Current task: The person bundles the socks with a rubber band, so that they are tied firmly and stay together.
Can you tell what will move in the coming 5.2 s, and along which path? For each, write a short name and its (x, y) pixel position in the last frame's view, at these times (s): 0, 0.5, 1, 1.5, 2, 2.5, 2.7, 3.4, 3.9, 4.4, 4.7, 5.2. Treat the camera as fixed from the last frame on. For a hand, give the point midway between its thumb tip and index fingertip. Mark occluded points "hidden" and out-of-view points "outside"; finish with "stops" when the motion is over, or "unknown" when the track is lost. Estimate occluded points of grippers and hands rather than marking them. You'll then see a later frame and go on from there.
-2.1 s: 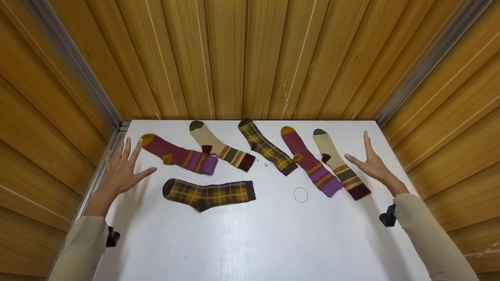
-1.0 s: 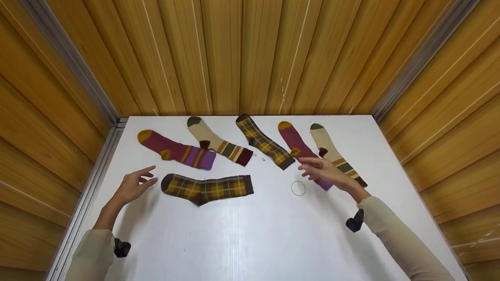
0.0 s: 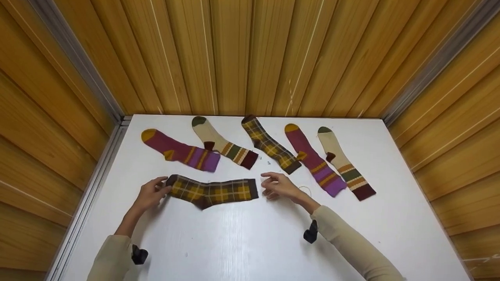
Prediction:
brown and yellow plaid sock: (209, 193) (213, 194) (230, 197) (241, 198) stops
left hand: (173, 186) (177, 187) (192, 190) (204, 194) (204, 196) (210, 158) (218, 138) (238, 130) (246, 125) (255, 125) (254, 128) (244, 128)
right hand: (266, 184) (258, 189) (273, 190) (288, 195) (289, 198) (298, 187) (306, 182) (311, 171) (306, 168) (305, 166) (304, 163) (301, 169)

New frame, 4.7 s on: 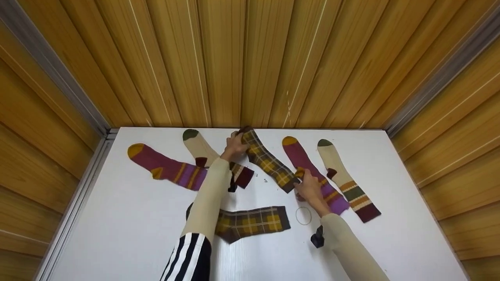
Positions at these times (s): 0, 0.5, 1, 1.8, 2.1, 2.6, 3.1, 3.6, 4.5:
brown and yellow plaid sock: (262, 159) (261, 166) (262, 168) (264, 166) (259, 165) (252, 175) (241, 198) (238, 215) (237, 221)
left hand: (250, 141) (239, 141) (237, 142) (233, 143) (226, 149) (215, 160) (197, 186) (195, 205) (195, 214)
right hand: (304, 181) (300, 187) (297, 192) (306, 183) (305, 178) (307, 176) (295, 193) (291, 209) (288, 213)

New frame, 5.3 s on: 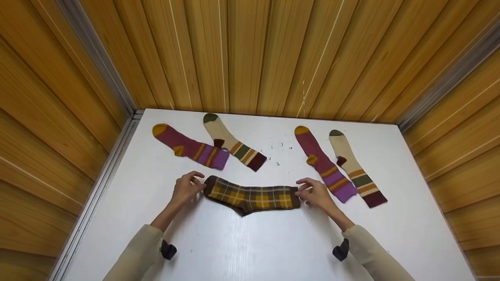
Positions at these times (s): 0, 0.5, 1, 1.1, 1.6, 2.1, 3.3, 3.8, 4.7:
left hand: (209, 184) (215, 192) (212, 186) (206, 178) (168, 145) (165, 137) unknown
right hand: (300, 192) (294, 197) (293, 195) (290, 192) (254, 176) (226, 168) (231, 165) (227, 168) (225, 163)

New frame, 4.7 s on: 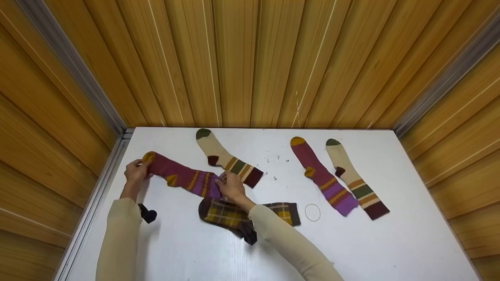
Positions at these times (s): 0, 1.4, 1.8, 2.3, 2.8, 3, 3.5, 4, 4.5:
maroon and purple striped sock: (183, 176) (209, 178) (222, 189) (244, 197) (254, 212) (254, 219) (252, 222) (251, 224) (251, 227)
left hand: (153, 164) (164, 163) (176, 172) (196, 182) (208, 192) (208, 200) (208, 209) (203, 209) (203, 210)
right hand: (221, 182) (259, 170) (275, 173) (299, 181) (308, 197) (309, 202) (307, 203) (305, 209) (305, 213)

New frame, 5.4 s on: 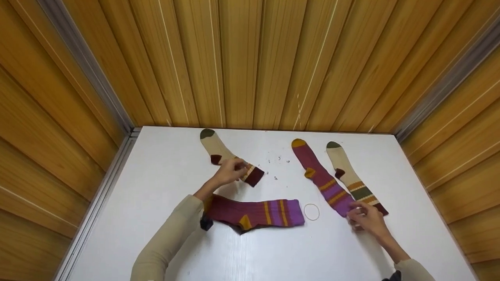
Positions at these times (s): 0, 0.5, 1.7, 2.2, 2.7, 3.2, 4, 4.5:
maroon and purple striped sock: (321, 176) (321, 176) (316, 182) (314, 189) (316, 188) (311, 180) (277, 185) (262, 196)
left hand: (254, 173) (289, 159) (293, 159) (288, 159) (290, 157) (279, 149) (243, 155) (225, 168)
right hand: (354, 212) (360, 213) (353, 212) (352, 217) (356, 208) (359, 190) (328, 184) (311, 190)

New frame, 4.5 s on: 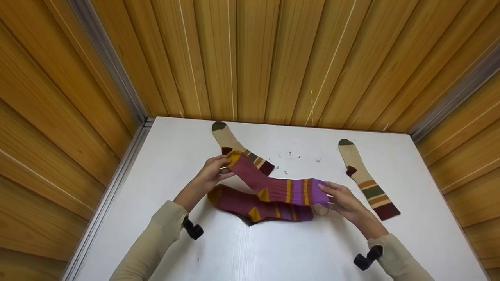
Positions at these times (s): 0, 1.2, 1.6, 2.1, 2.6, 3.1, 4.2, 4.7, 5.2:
maroon and purple striped sock: (272, 189) (259, 201) (257, 206) stops
left hand: (236, 160) (219, 184) (219, 195) (222, 192) (221, 191) (223, 193) (223, 193) (221, 189) (218, 145)
right hand: (321, 186) (304, 188) (297, 196) (299, 198) (301, 197) (296, 198) (298, 204) (300, 205) (281, 176)

